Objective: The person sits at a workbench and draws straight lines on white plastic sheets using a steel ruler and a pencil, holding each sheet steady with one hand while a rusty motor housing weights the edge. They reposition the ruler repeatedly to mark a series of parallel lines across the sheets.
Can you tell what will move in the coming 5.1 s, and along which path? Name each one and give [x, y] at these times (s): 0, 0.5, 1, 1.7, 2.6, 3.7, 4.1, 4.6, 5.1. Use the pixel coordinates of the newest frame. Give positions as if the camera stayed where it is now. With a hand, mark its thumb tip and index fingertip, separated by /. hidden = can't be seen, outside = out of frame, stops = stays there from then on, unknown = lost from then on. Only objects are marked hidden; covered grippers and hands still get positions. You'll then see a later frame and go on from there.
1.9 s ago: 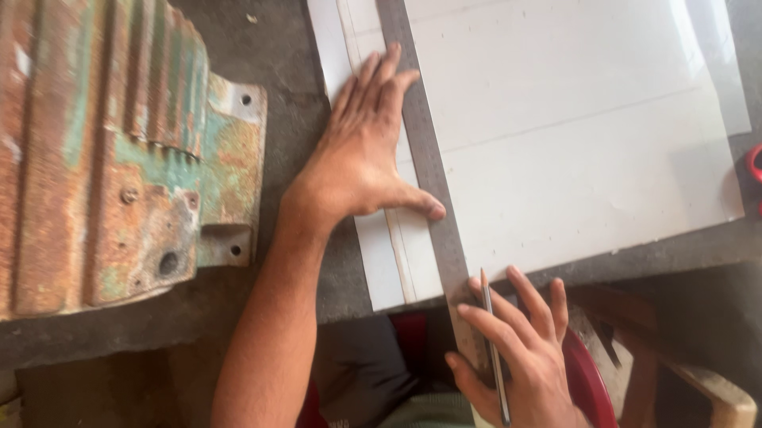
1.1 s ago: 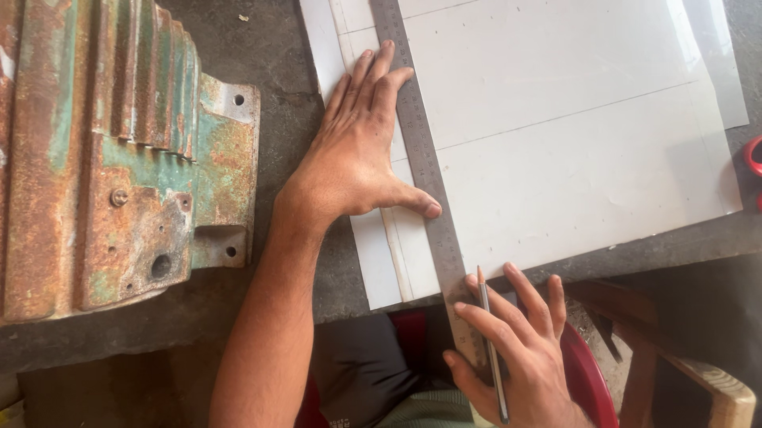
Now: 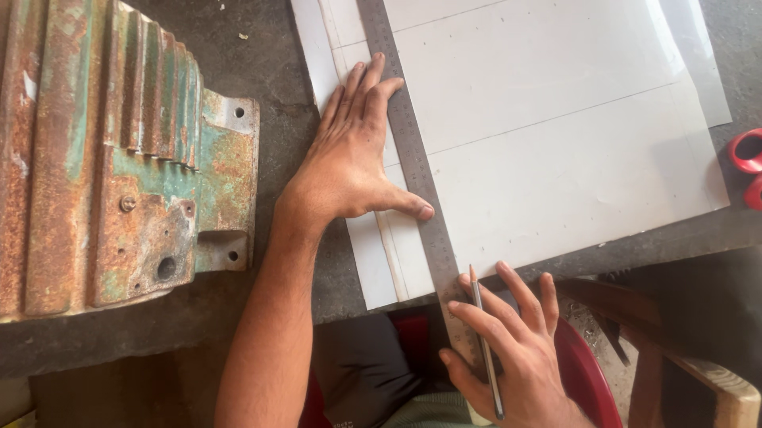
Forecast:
grey pencil: [486, 341] [488, 339] [483, 342] [515, 341] [511, 269] [490, 323] [488, 325] [503, 86] [453, 49]
left hand: [426, 223]/[392, 72] [427, 221]/[393, 73] [422, 221]/[390, 72] [419, 222]/[384, 69] [428, 226]/[389, 64] [420, 221]/[386, 72] [419, 221]/[385, 70] [427, 227]/[388, 65] [441, 232]/[393, 51]
right hand: [449, 352]/[455, 307] [450, 350]/[457, 305] [446, 353]/[452, 306] [470, 331]/[473, 286] [456, 281]/[455, 238] [448, 345]/[456, 296] [444, 349]/[455, 297] [469, 68]/[451, 50] [410, 32]/[399, 27]

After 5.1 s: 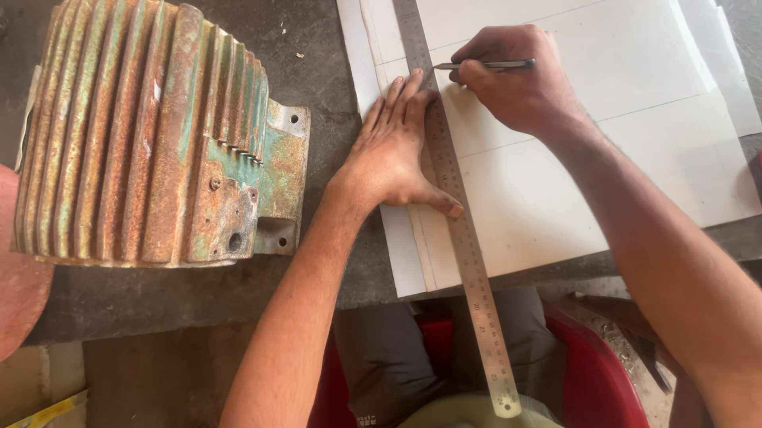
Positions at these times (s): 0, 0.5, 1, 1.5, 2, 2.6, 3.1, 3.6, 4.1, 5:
grey pencil: [486, 65] [484, 50] [472, 38] [470, 33] [484, 76] [550, 283] [552, 298] [556, 298] [553, 288] [497, 101]
left hand: [470, 232]/[431, 67] [472, 233]/[428, 72] [473, 232]/[431, 72] [471, 230]/[432, 74] [465, 231]/[430, 73] [457, 226]/[427, 87] [460, 223]/[430, 87] [462, 226]/[429, 79] stops
right hand: [448, 51]/[437, 47] [436, 45]/[432, 41] [427, 31]/[425, 29] [428, 26]/[424, 25] [448, 79]/[449, 75] [517, 280]/[505, 275] [520, 296]/[514, 292] [522, 295]/[518, 296] [518, 296]/[514, 294] [456, 119]/[464, 130]

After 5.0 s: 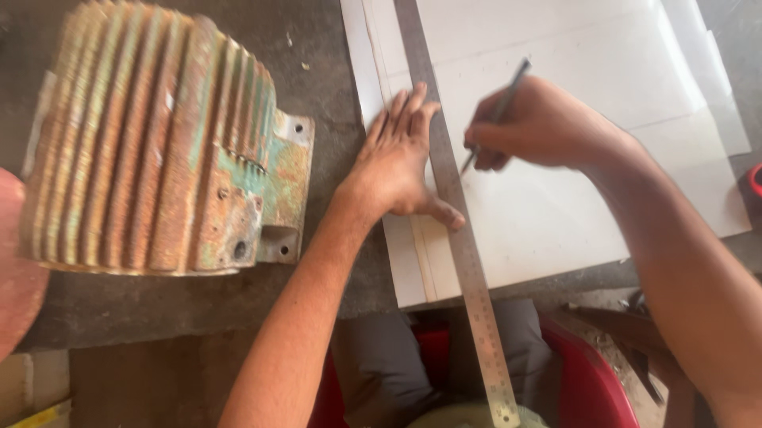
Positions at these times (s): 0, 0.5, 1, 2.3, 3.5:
grey pencil: [497, 117] [480, 139] [480, 163] [621, 217] [577, 226]
long steel ruler: [445, 170] [439, 158] [441, 167] [444, 153] [469, 166]
left hand: [463, 237]/[430, 91] [451, 227]/[425, 89] [455, 217]/[437, 77] [475, 223]/[446, 61] [485, 215]/[451, 105]
right hand: [457, 133]/[464, 144] [448, 145]/[465, 151] [458, 162]/[465, 165] [586, 191]/[596, 180] [548, 212]/[544, 208]

